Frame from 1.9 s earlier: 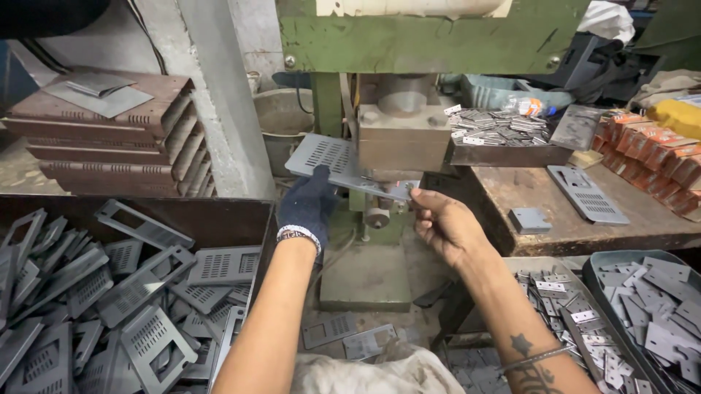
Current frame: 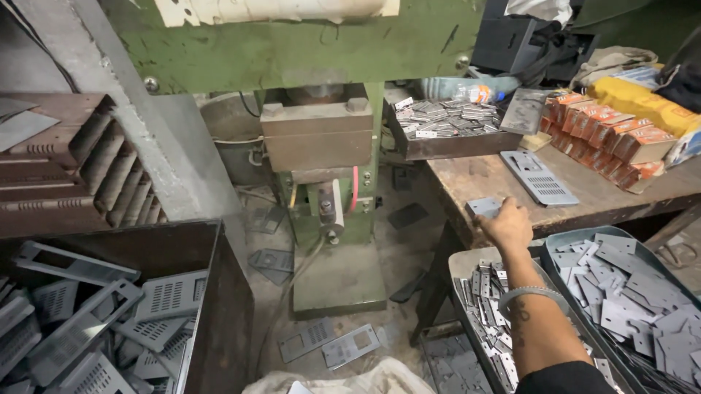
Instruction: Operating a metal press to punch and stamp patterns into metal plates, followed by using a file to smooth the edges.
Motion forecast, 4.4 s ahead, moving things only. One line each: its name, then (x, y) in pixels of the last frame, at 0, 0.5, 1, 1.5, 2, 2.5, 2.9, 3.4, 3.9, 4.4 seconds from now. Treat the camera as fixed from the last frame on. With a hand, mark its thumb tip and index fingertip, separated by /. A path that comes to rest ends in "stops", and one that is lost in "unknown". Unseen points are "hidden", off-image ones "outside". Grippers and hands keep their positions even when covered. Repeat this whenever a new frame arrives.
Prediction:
gray vented metal panel with square cutout: hidden (338, 314) (353, 271) (359, 285) (357, 288) stops
small square metal cover plate: (485, 207) (377, 255) (351, 301) (352, 320) (347, 325) stops
right hand: (476, 220)/(508, 206) (391, 276)/(404, 239) (366, 322)/(375, 274) (387, 288)/(385, 286) (376, 297)/(379, 293) stops

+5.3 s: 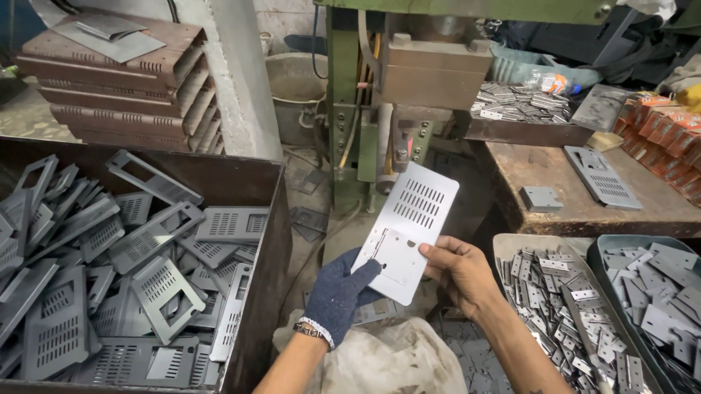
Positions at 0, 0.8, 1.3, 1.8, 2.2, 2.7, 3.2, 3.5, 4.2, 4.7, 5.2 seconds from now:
gray vented metal panel with square cutout: (406, 232) (406, 233) (406, 234) (408, 234) (409, 235) (428, 224) (430, 165) (417, 157) (417, 157) (417, 146) (417, 146)
small square metal cover plate: (399, 257) (398, 257) (397, 258) (399, 257) (400, 258) (418, 248) (427, 177) (417, 166) (421, 162) (421, 153) (420, 152)
left hand: (375, 263)/(381, 252) (375, 265)/(380, 252) (374, 266)/(379, 252) (371, 260)/(380, 253) (377, 261)/(385, 252) (397, 255)/(403, 243) (409, 185)/(413, 175) (400, 171)/(401, 165) (413, 188)/(396, 164) (416, 178)/(404, 159) (417, 176)/(404, 158)
right hand: (425, 247)/(423, 246) (424, 248)/(425, 248) (424, 250)/(427, 250) (426, 248)/(429, 248) (429, 248)/(432, 250) (448, 241)/(456, 242) (456, 165)/(456, 163) (440, 150)/(440, 151) (440, 149)/(443, 143) (439, 138)/(443, 139) (439, 137)/(441, 133)

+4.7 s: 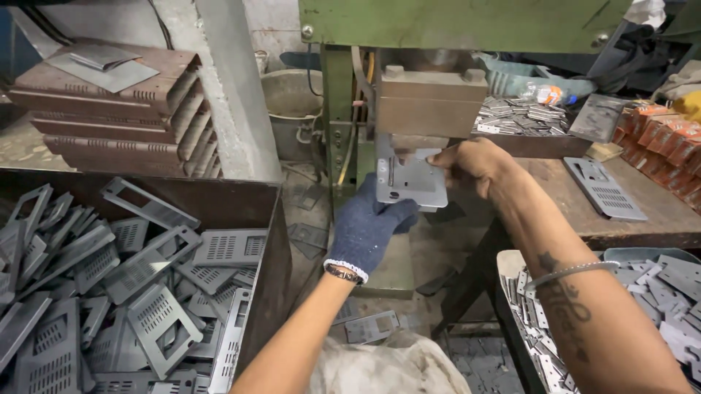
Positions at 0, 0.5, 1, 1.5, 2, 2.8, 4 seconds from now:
gray vented metal panel with square cutout: (411, 170) (411, 170) (411, 176) (413, 165) (414, 173) (416, 175) (432, 185)
small square metal cover plate: (415, 176) (414, 175) (414, 180) (417, 169) (418, 174) (420, 182) (426, 198)
left hand: (410, 204)/(398, 184) (411, 203)/(397, 183) (410, 204)/(399, 185) (415, 196)/(398, 176) (417, 197)/(399, 173) (419, 214)/(406, 188) (397, 236)/(394, 203)
right hand: (433, 159)/(437, 160) (432, 159)/(435, 155) (441, 153)/(442, 156) (433, 152)/(439, 152) (439, 148)/(444, 148) (440, 166)/(442, 171) (460, 181)/(455, 181)

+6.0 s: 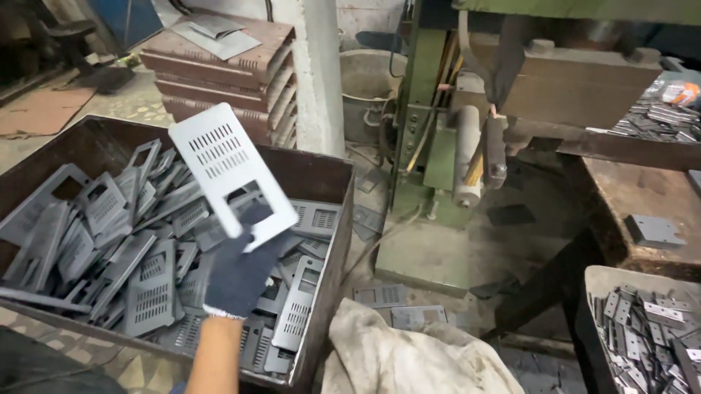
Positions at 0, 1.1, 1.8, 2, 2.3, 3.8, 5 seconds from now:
gray vented metal panel with square cutout: (233, 175) (453, 222) (455, 261) (447, 268) (422, 242) (451, 256) (454, 240)
small metal hinge: hidden hidden hidden hidden hidden (475, 285) (486, 271)
left hand: (244, 229)/(254, 207) (505, 307)/(512, 276) (444, 306)/(452, 285) (434, 286)/(437, 270) (412, 265)/(416, 256) (436, 281)/(441, 269) (437, 267)/(444, 261)

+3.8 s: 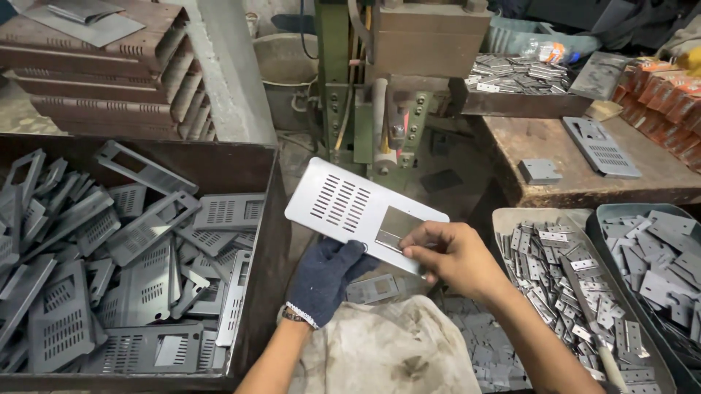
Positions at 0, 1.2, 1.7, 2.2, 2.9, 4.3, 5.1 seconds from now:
gray vented metal panel with square cutout: (366, 216) (365, 200) (362, 202) (362, 203) (362, 166) (366, 118) (366, 117)
small metal hinge: (391, 240) (399, 224) (398, 223) (398, 223) (401, 179) (403, 131) (402, 131)
left hand: (356, 242)/(361, 231) (354, 229)/(361, 223) (353, 232)/(361, 228) (352, 232)/(361, 228) (355, 194)/(358, 184) (359, 131)/(362, 130) (336, 128)/(338, 128)
right hand: (406, 252)/(403, 252) (432, 246)/(430, 243) (432, 242)/(431, 239) (433, 240)/(429, 236) (453, 195)/(444, 193) (441, 127)/(440, 131) (441, 127)/(440, 133)

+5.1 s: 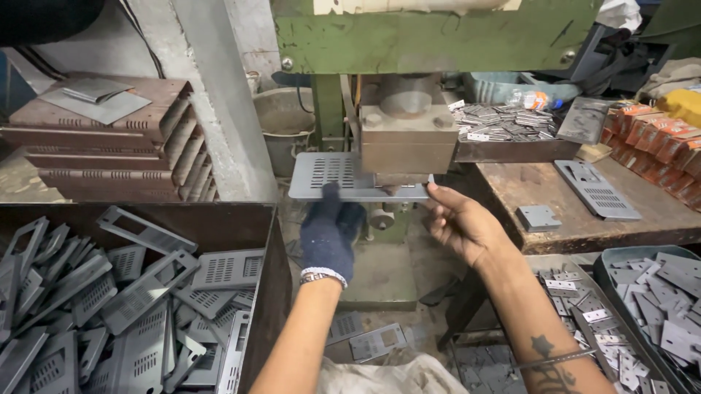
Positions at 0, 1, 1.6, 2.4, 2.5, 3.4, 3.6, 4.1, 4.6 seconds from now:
gray vented metal panel with square cutout: (360, 178) (373, 180) (372, 177) (374, 178) (377, 178) (349, 176) (349, 176) (348, 176) (294, 230)
small metal hinge: (396, 190) (406, 192) (404, 191) (405, 191) (406, 192) (378, 191) (378, 189) (375, 191) (390, 218)
left hand: (332, 191)/(334, 189) (335, 188)/(337, 186) (338, 188)/(340, 187) (337, 186)/(341, 184) (339, 188)/(341, 184) (311, 180)/(317, 177) (314, 181)/(316, 176) (310, 178)/(321, 170) (261, 213)/(275, 199)
right hand: (434, 186)/(433, 192) (448, 192)/(449, 197) (448, 194)/(451, 198) (445, 194)/(445, 198) (444, 194)/(444, 197) (417, 194)/(414, 196) (418, 192)/(415, 192) (431, 194)/(424, 204) (458, 225)/(445, 232)

